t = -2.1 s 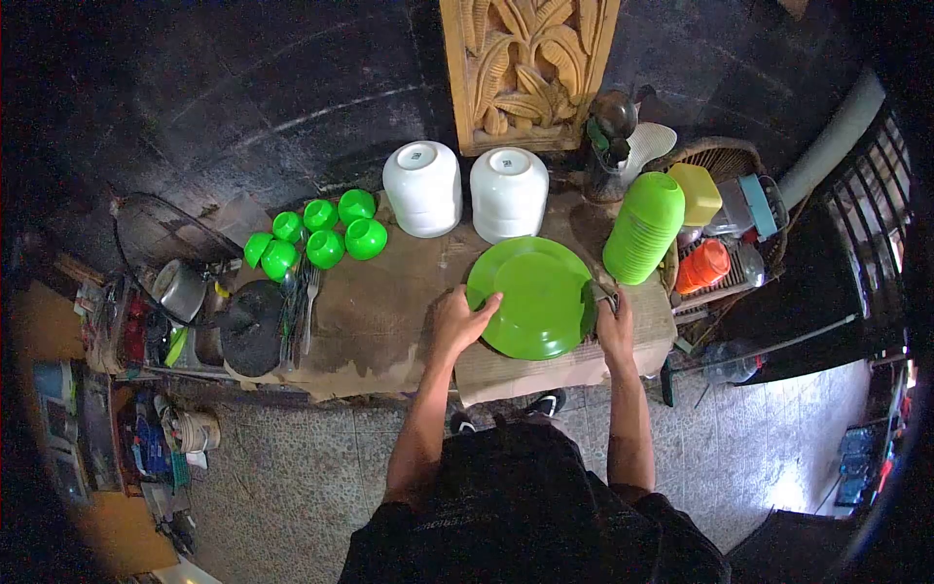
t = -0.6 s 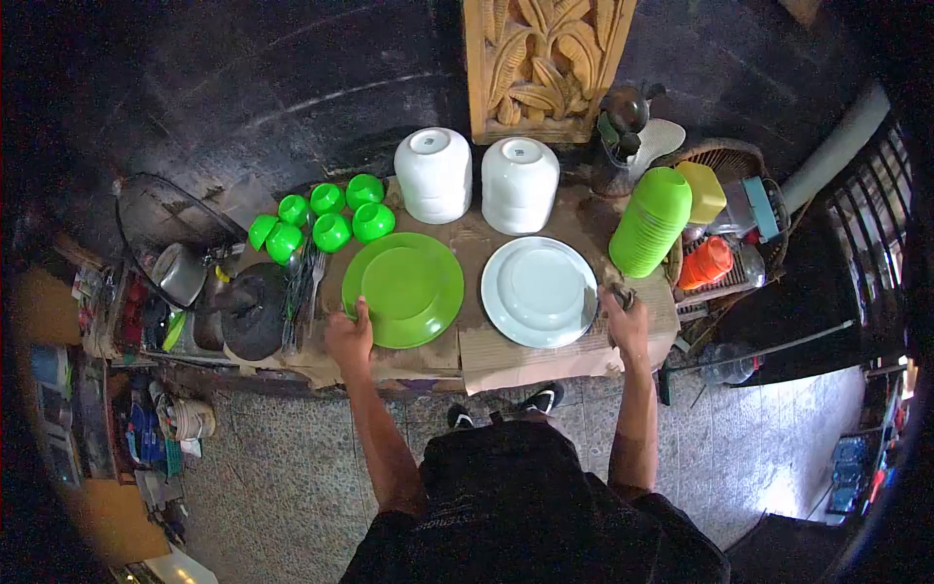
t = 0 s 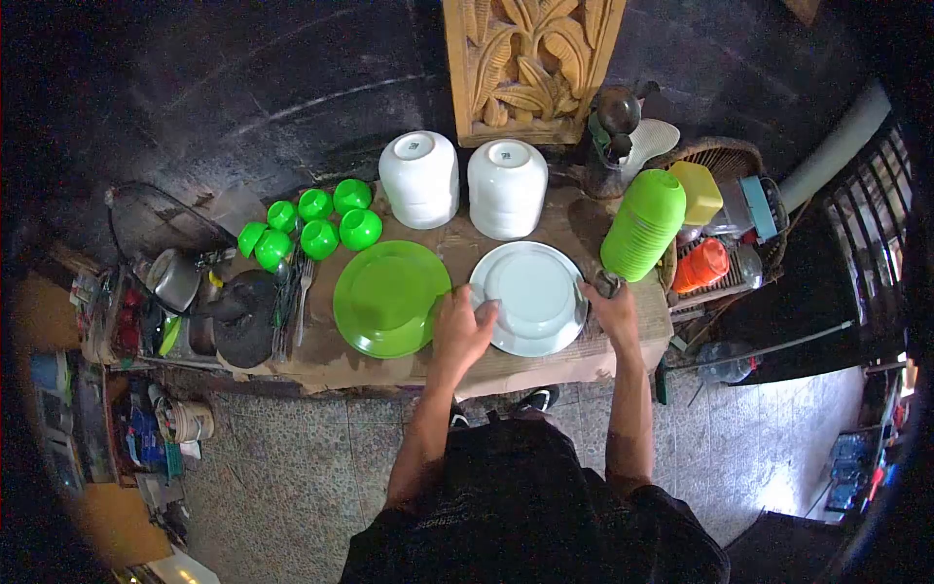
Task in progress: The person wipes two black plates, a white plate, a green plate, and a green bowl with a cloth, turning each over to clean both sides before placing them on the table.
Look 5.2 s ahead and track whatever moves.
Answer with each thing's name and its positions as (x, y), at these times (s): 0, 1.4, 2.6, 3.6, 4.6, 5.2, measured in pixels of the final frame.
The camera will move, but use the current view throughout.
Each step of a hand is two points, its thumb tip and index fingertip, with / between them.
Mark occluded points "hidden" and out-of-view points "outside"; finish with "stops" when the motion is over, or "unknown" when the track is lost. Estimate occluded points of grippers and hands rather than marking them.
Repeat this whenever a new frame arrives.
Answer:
green plate: (393, 299) (393, 299) (393, 299) (473, 326) (450, 346) (376, 280)
stack of white and black plates: (528, 296) (457, 285) (391, 295) (429, 276) (449, 286) (454, 280)
gray cloth: (604, 283) (534, 264) (446, 255) (495, 248) (522, 292) (562, 363)
left hand: (494, 305)/(467, 286) (434, 289)/(412, 270) (355, 295)/(326, 293) (395, 275)/(373, 262) (423, 291)/(396, 274) (371, 234)/(346, 205)
right hand: (582, 284)/(603, 279) (494, 274)/(507, 257) (414, 274)/(450, 279) (461, 265)/(481, 235) (498, 282)/(510, 275) (570, 356)/(563, 348)

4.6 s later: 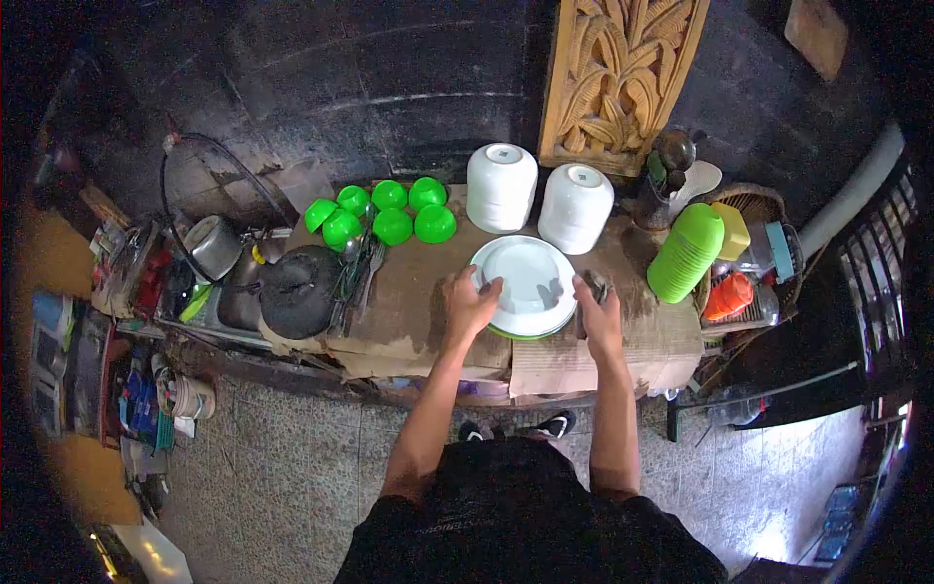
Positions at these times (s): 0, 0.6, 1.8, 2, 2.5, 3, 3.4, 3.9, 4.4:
green plate: (521, 336) (464, 274) stops
gray cloth: (593, 292) (617, 362) (533, 296) (512, 316) (451, 259) (405, 304) (393, 298) (428, 293) (457, 307)
small green bowl: (435, 223) (440, 221) (488, 310) (474, 296) (439, 297) (398, 283) (381, 296) (415, 300) (433, 301)
left hand: (500, 283)/(473, 267) (447, 229)/(427, 199) (456, 293)/(479, 279) (442, 285)/(464, 271) (411, 269)/(434, 277) (362, 268)/(388, 262) (350, 269)/(377, 270) (381, 274)/(410, 274) (396, 277)/(426, 277)
right hand: (575, 280)/(581, 278) (626, 355)/(617, 350) (536, 317)/(534, 275) (520, 332)/(516, 289) (458, 278)/(448, 249) (414, 325)/(405, 283) (408, 316)/(388, 277) (442, 311)/(421, 273) (470, 322)/(452, 287)

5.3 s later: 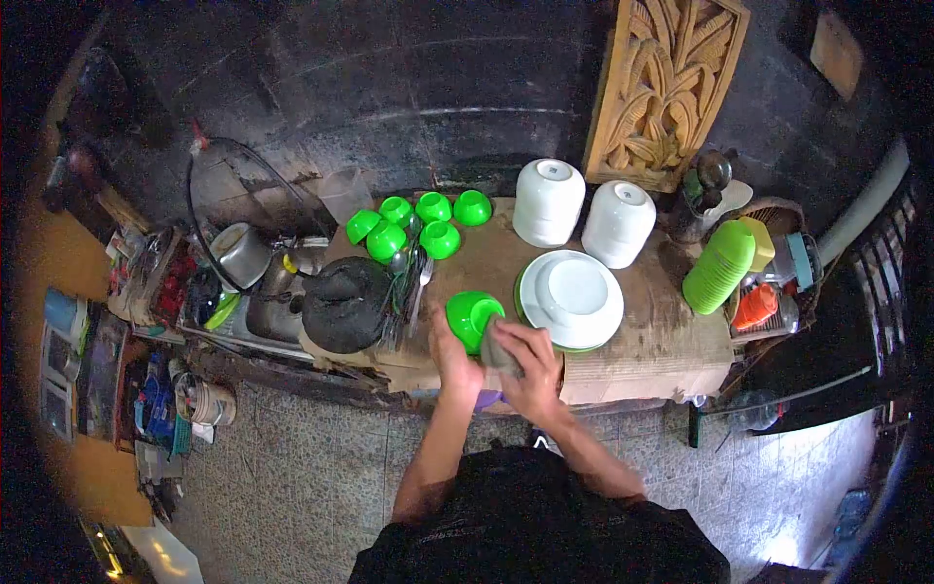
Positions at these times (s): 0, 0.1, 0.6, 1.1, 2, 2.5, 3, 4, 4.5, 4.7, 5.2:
gray cloth: (496, 349) (496, 350) (514, 324) (491, 348) (528, 327) (515, 340) (514, 328) (520, 323) (505, 348) (516, 340) (547, 346)
small green bowl: (474, 320) (485, 319) (485, 329) (492, 319) (486, 332) (497, 312) (490, 323) (505, 336) (494, 333) (489, 326) (484, 291)
left hand: (432, 304)/(463, 298) (443, 307)/(470, 302) (454, 303)/(479, 301) (436, 308)/(476, 304) (450, 309)/(475, 301) (459, 300)/(473, 282) (470, 300)/(483, 285) (482, 312)/(499, 294) (487, 314)/(494, 294) (495, 315)/(488, 292) (503, 296)/(487, 269)
right hand: (508, 358)/(501, 327) (503, 363)/(493, 331) (515, 341)/(513, 309) (497, 367)/(481, 331) (510, 335)/(521, 312) (495, 349)/(508, 323) (533, 343)/(509, 323) (510, 322)/(501, 317) (508, 356)/(503, 342) (504, 336)/(497, 328) (542, 334)/(537, 327)

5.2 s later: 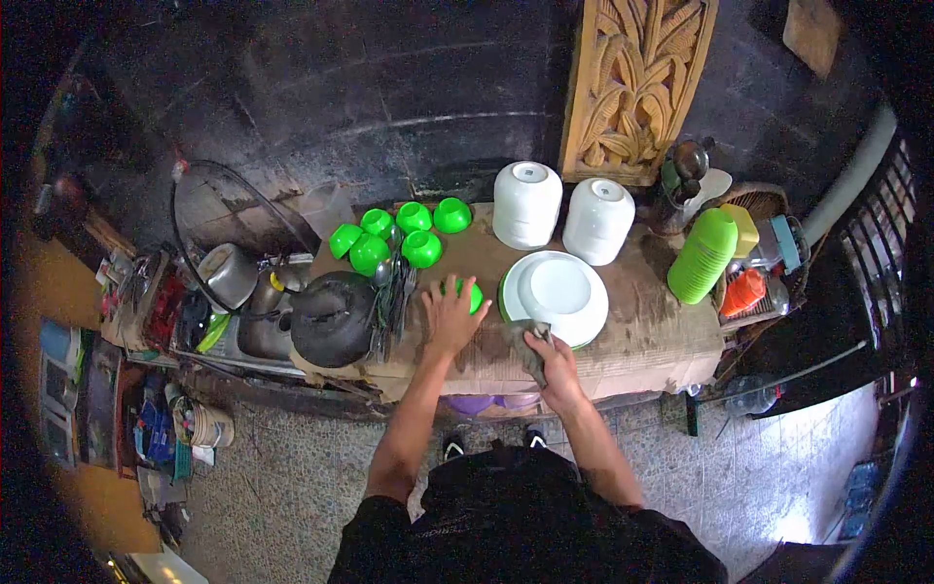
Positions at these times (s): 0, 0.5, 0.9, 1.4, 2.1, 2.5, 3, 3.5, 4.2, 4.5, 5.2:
gray cloth: (533, 347) (546, 350) (556, 351) (545, 295) (528, 308) (475, 335) (490, 305) (481, 324) (494, 319) (487, 348) (493, 316)
small green bowl: (422, 248) (422, 248) (428, 232) (491, 279) (494, 302) (469, 298) (469, 334) (462, 311) (463, 313) (456, 313) (483, 342)
left hand: (486, 301)/(468, 275) (452, 249)/(427, 216) (440, 250)/(418, 215) (500, 279)/(481, 257) (452, 297)/(473, 284) (422, 301)/(454, 292) (447, 306)/(469, 306) (426, 300)/(458, 287) (428, 296)/(452, 292) (415, 296)/(442, 293) (458, 304)/(482, 309)
right hand: (526, 336)/(521, 330) (549, 343)/(547, 336) (561, 340)/(556, 336) (544, 290)/(544, 280) (531, 327)/(536, 292) (493, 358)/(471, 335) (501, 319)/(483, 288) (499, 347)/(475, 310) (504, 339)/(488, 303) (511, 361)/(482, 333) (504, 335)/(488, 301)

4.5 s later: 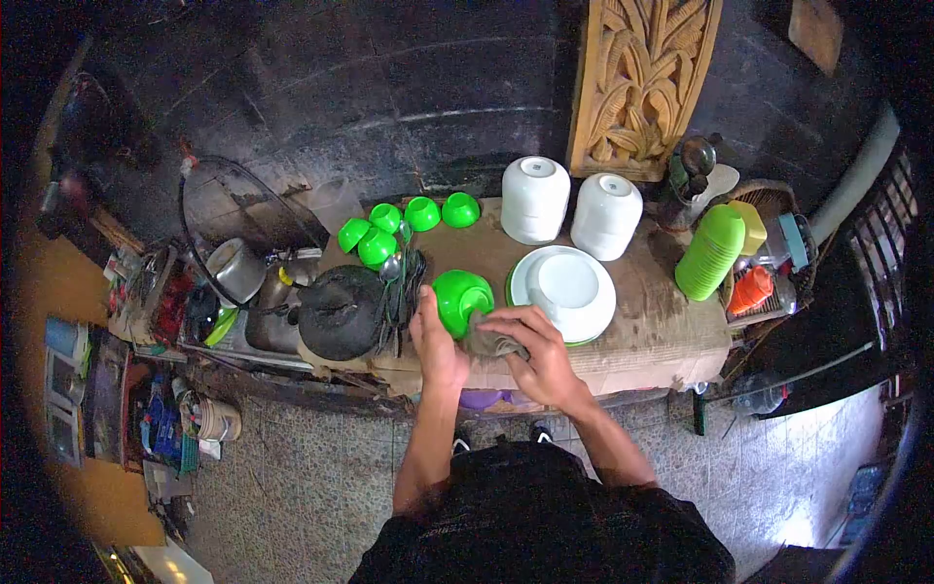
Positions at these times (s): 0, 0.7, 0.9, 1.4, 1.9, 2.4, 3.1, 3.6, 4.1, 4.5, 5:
gray cloth: (493, 340) (500, 308) (511, 303) (490, 341) (482, 328) (518, 308) (515, 327) (496, 337) (541, 324) stops
small green bowl: (463, 304) (489, 333) (480, 322) (473, 309) (482, 294) (488, 332) (483, 298) (486, 323) (478, 290) (478, 286) (464, 286)
left hand: (422, 288)/(449, 285) (465, 296)/(489, 301) (442, 289)/(467, 284) (434, 300)/(460, 286) (433, 297)/(462, 286) (461, 282)/(479, 288) (508, 319)/(470, 273) (458, 293)/(472, 294) (492, 296)/(463, 262) (496, 303)/(470, 265) (365, 220)/(333, 223)
right hand: (518, 354)/(489, 325) (511, 327)/(495, 293) (519, 325)/(508, 287) (494, 359)/(489, 332) (497, 349)/(472, 315) (508, 311)/(498, 304) (503, 317)/(489, 316) (516, 355)/(497, 337) (550, 348)/(537, 315) stops

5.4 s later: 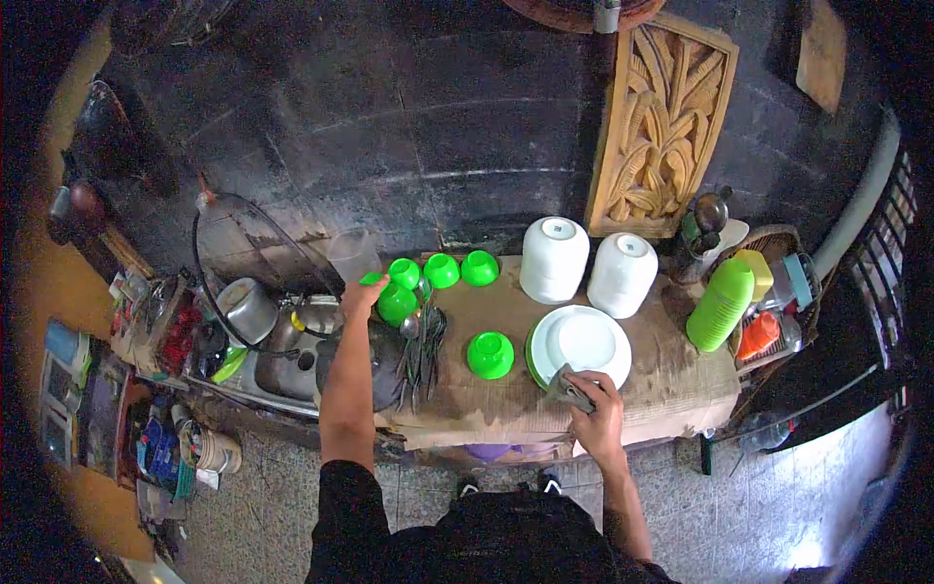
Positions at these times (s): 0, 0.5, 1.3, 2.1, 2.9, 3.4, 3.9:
gray cloth: (571, 388) (571, 361) (563, 369) (527, 383) (533, 381) (495, 418) (519, 422)
small green bowl: (371, 283) (479, 313) (501, 387) (512, 394) (531, 410) (514, 389) (500, 378)
left hand: (387, 276)/(362, 281) (488, 339)/(459, 282) (458, 362)/(486, 352) (476, 366)/(483, 355) (510, 378)/(525, 384) (458, 383)/(476, 375) (445, 375)/(462, 357)
right hand: (574, 408)/(571, 378) (561, 363)/(563, 348) (559, 369)/(556, 361) (534, 402)/(523, 371) (537, 390)/(533, 367) (503, 438)/(488, 411) (526, 430)/(511, 409)

